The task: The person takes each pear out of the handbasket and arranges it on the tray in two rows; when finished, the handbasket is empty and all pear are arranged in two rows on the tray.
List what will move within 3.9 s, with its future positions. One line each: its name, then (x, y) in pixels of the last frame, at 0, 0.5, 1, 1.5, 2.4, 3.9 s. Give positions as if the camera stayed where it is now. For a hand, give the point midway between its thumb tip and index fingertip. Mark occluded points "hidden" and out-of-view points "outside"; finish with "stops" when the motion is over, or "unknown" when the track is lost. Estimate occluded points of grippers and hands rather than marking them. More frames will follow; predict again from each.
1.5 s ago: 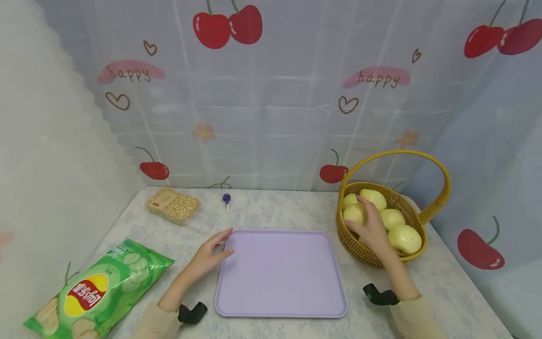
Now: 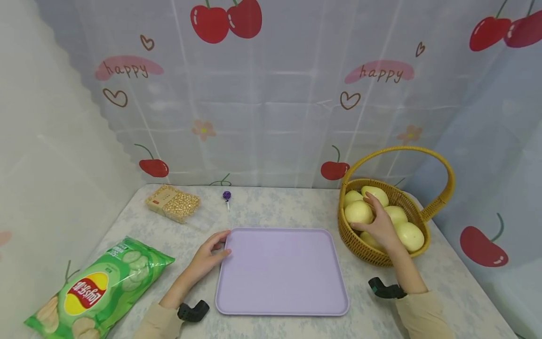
pale yellow pear: (359, 215) (360, 210) (350, 209) (316, 220) (259, 238) (252, 239)
right hand: (362, 208) (364, 202) (354, 202) (319, 215) (258, 233) (253, 234)

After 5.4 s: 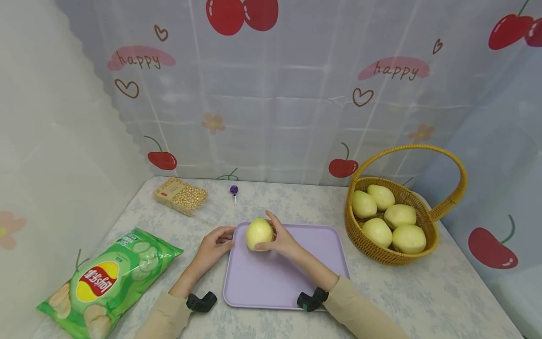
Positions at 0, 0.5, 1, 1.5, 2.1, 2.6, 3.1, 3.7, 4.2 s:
right hand: (263, 227) (273, 217) (342, 198) (381, 204) (388, 209) (388, 211) (383, 216) (382, 223) (379, 224)

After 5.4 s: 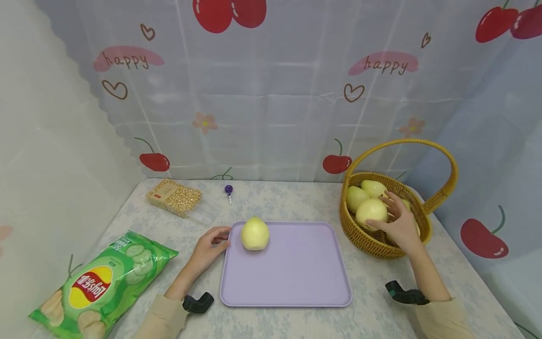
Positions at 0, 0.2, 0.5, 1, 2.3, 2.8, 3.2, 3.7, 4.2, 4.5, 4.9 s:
pale yellow pear with stem: (372, 215) (363, 211) (335, 212) (299, 226) (288, 235) (286, 237) (288, 233) stops
right hand: (378, 205) (369, 202) (341, 204) (302, 218) (289, 227) (290, 228) (293, 225) (292, 225) (310, 209) (355, 197) (402, 202)

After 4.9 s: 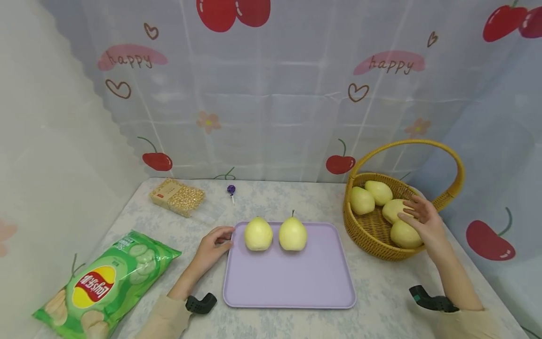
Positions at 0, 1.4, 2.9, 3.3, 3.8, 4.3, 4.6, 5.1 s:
pale yellow pear: (406, 234) (406, 234) (403, 230) (403, 224) (382, 219) (335, 229) (326, 236) (326, 234)
right hand: (407, 203) (416, 211) (405, 217) (407, 211) (386, 207) (339, 218) (327, 226) (326, 226)

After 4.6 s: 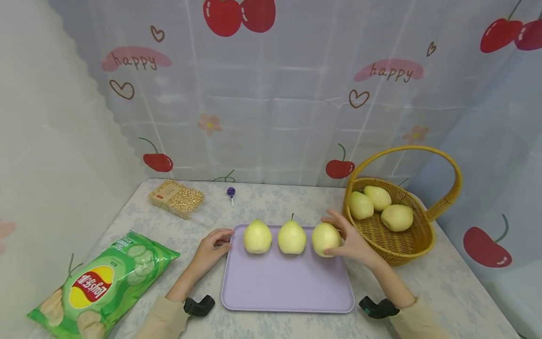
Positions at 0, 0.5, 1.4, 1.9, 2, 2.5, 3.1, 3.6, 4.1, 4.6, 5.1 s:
right hand: (327, 229) (325, 230) (326, 230) (328, 229) (328, 229) (327, 230) (326, 232) (329, 224) (366, 201) (406, 196) (410, 197)

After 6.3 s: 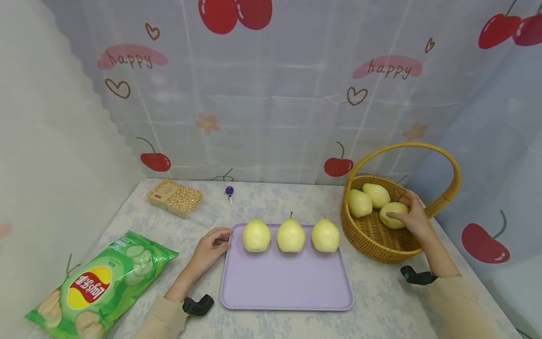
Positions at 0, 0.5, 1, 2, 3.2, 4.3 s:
pale yellow pear: (395, 216) (394, 218) (394, 215) (342, 219) (256, 281) (254, 281)
right hand: (399, 201) (396, 207) (396, 205) (343, 211) (253, 277) (254, 274)

